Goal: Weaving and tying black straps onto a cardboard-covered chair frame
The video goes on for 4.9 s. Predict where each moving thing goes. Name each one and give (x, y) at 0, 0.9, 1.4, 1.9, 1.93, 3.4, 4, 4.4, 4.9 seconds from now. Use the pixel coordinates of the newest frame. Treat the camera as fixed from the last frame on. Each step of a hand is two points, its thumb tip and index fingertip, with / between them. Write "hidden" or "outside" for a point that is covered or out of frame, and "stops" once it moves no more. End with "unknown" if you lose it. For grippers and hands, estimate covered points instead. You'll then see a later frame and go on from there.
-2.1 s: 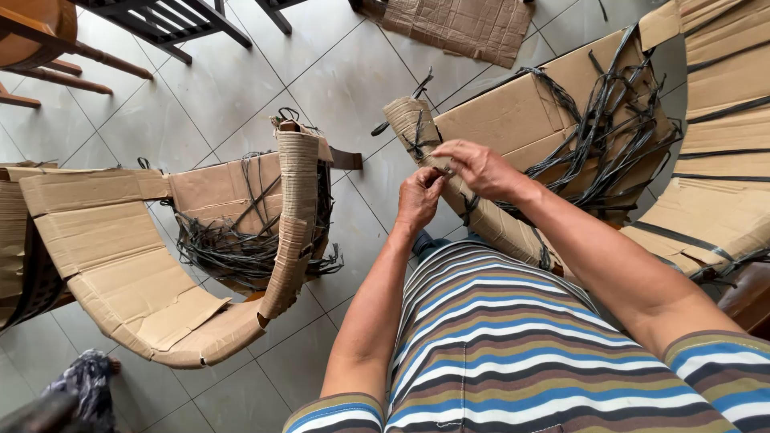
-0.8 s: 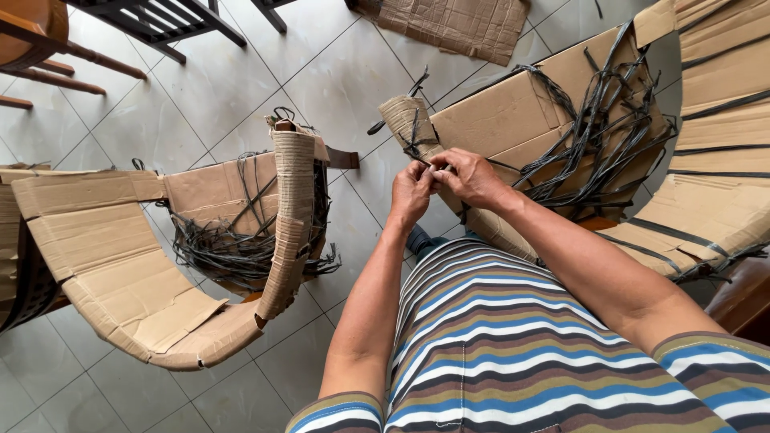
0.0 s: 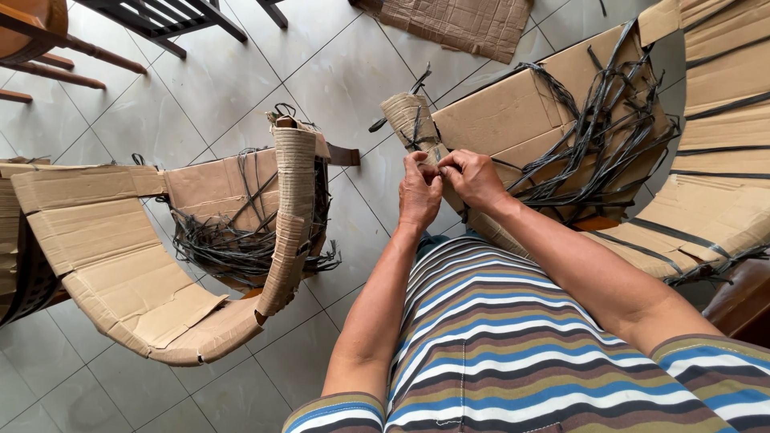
black plastic strap: (433, 170) (439, 172) (439, 180) (440, 179) (440, 179) (445, 181) (446, 180) (469, 198) (469, 198)
left hand: (438, 179)/(425, 157) (432, 179)/(432, 167) (442, 183)/(436, 177) (437, 185)/(434, 188) (436, 186)/(433, 189) (438, 199)/(437, 202) (436, 198)/(436, 195) (441, 158)/(408, 155) (430, 158)/(403, 161)
right hand: (443, 169)/(438, 167) (441, 176)/(440, 178) (444, 176)/(443, 181) (445, 175)/(441, 173) (446, 173)/(442, 170) (456, 172)/(451, 163) (468, 168)/(463, 157) (537, 188)/(535, 184) (532, 187)/(529, 181)

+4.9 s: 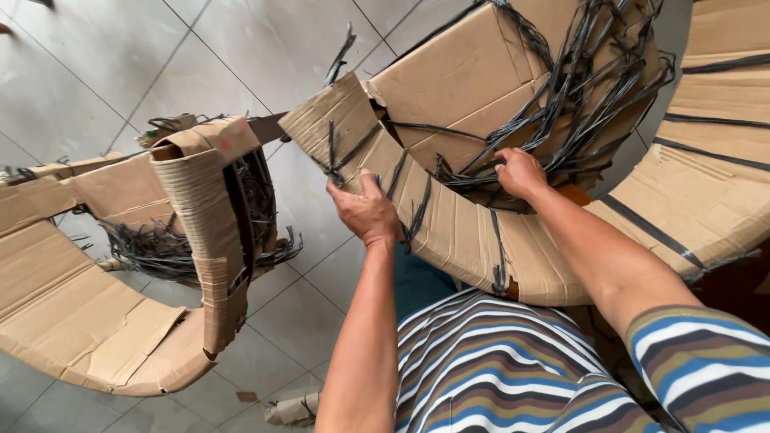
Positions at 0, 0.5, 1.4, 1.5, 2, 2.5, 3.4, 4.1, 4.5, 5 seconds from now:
black plastic strap: hidden hidden (528, 177) (507, 227) (425, 302) (493, 327) (607, 237) (578, 196) (575, 196) (400, 248)
left hand: (363, 174)/(332, 175) (365, 172)/(335, 177) (370, 202)/(331, 203) (414, 236)/(403, 216) (317, 303)/(341, 299) (349, 359)/(365, 348) (410, 269)/(420, 267) (433, 228)/(439, 231) (427, 213)/(435, 218) (405, 249)/(419, 245)
right hand: (497, 166)/(495, 156) (487, 184)/(485, 176) (548, 195)/(540, 189) (524, 234)/(516, 227) (536, 289)/(535, 296) (676, 277)/(683, 269) (599, 208)/(586, 210) (472, 186)/(464, 188) (468, 191)/(457, 192) (489, 197)/(488, 201)

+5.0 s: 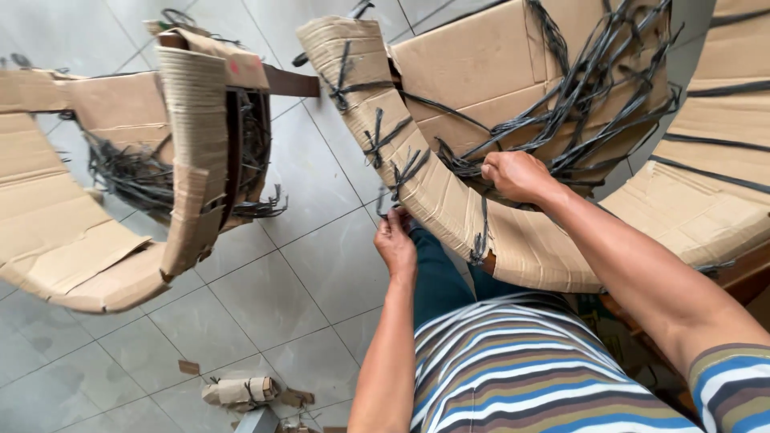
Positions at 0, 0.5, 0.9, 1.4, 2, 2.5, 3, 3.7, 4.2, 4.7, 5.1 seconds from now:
black plastic strap: (387, 204) (450, 196) (439, 234) (436, 234) (427, 233) (421, 228) (420, 224) (420, 235) (428, 231) stops
left hand: (392, 209)/(406, 209) (421, 223)/(428, 228) (444, 226)/(449, 227) (442, 226)/(447, 228) (430, 219)/(433, 218) (424, 218)/(431, 220) (416, 212)/(421, 217) (415, 200)/(424, 216) (417, 224)/(409, 206) (441, 238)/(425, 229) (432, 233)/(424, 236)
right hand: (485, 167)/(483, 174) (465, 220)/(467, 231) (440, 242)/(448, 242) (435, 229)/(431, 225) (427, 238)/(424, 223) (429, 228)/(416, 217) (424, 231)/(426, 221) (422, 242)/(426, 244) (434, 233)/(443, 234) (431, 233)/(433, 233) (431, 230)/(433, 230)

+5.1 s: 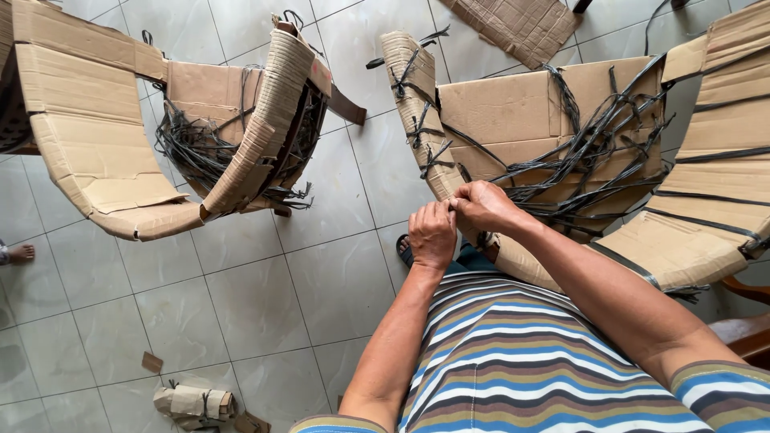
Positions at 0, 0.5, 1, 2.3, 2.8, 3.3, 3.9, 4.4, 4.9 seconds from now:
black plastic strap: (452, 206) (449, 203) (449, 204) (447, 196) (445, 191) (443, 198) (446, 200) (447, 204) (451, 205)
left hand: (453, 211)/(447, 210) (447, 210)/(443, 214) (431, 215)/(434, 218) (448, 191)/(447, 190) (448, 204)/(435, 178) (444, 208)/(436, 180) (445, 200)/(447, 201) (446, 205)/(445, 206) (443, 215)/(442, 216)
right hand: (454, 205)/(454, 210) (451, 199)/(452, 198) (469, 192)/(476, 195) (458, 195)/(455, 196) (453, 195)/(454, 189) (452, 200)/(451, 200) (453, 201)/(450, 204) (451, 202)/(451, 204) (465, 200)/(466, 200)

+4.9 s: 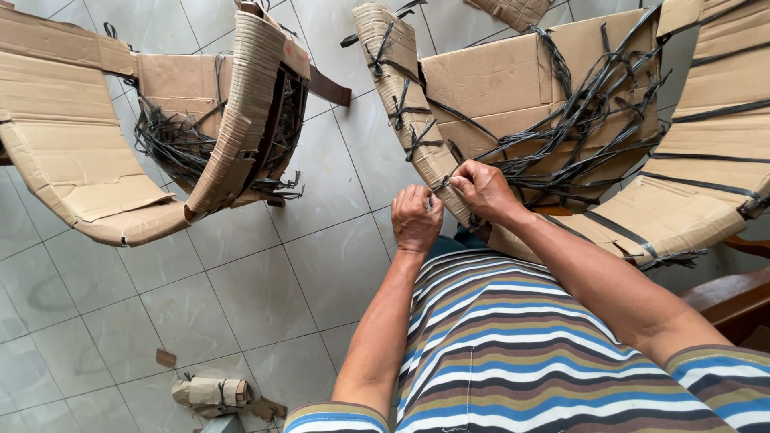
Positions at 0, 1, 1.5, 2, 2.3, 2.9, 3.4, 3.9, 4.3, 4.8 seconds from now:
black plastic strap: (440, 185) (446, 170) stops
black plastic strap: hidden hidden hidden (569, 136) (596, 107) (466, 217) (467, 253) (542, 282) (625, 229) (717, 244)
left hand: (430, 198)/(429, 200) (459, 161)/(455, 148) (467, 140)/(466, 138) (471, 136)/(472, 134) (469, 142)/(471, 141) (453, 167)/(459, 175) (368, 208)/(386, 217) (362, 229)/(378, 237) (451, 229)/(456, 233) (580, 259)/(573, 256)
right hand: (452, 180)/(454, 180) (457, 177)/(454, 181) (544, 174)/(548, 170) (553, 154)/(553, 154) (573, 134)/(576, 135) (490, 248)/(496, 244) (545, 260)/(548, 265) (642, 266)/(630, 262) outside (607, 279)/(580, 249)

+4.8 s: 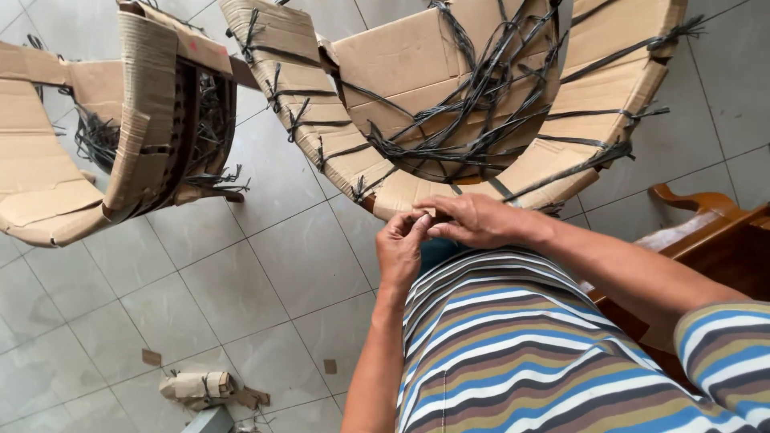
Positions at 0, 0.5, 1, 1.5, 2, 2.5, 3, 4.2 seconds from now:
black plastic strap: (529, 189) (472, 175) (420, 161) (501, 183) (388, 243) (411, 213) (404, 210) (402, 213)
left hand: (428, 215)/(425, 214) (374, 225)/(384, 235) (409, 217)/(408, 219) (415, 215)/(413, 212) (378, 263)/(383, 277) (402, 207)/(409, 220) (402, 224)/(408, 221) (386, 205)/(398, 216)
right hand: (431, 229)/(410, 204) (450, 158)/(449, 159) (427, 171)/(426, 172) (432, 163)/(440, 166) (442, 177)/(448, 184) (404, 231)/(400, 233) (401, 217)/(404, 223) (408, 213)/(398, 206)

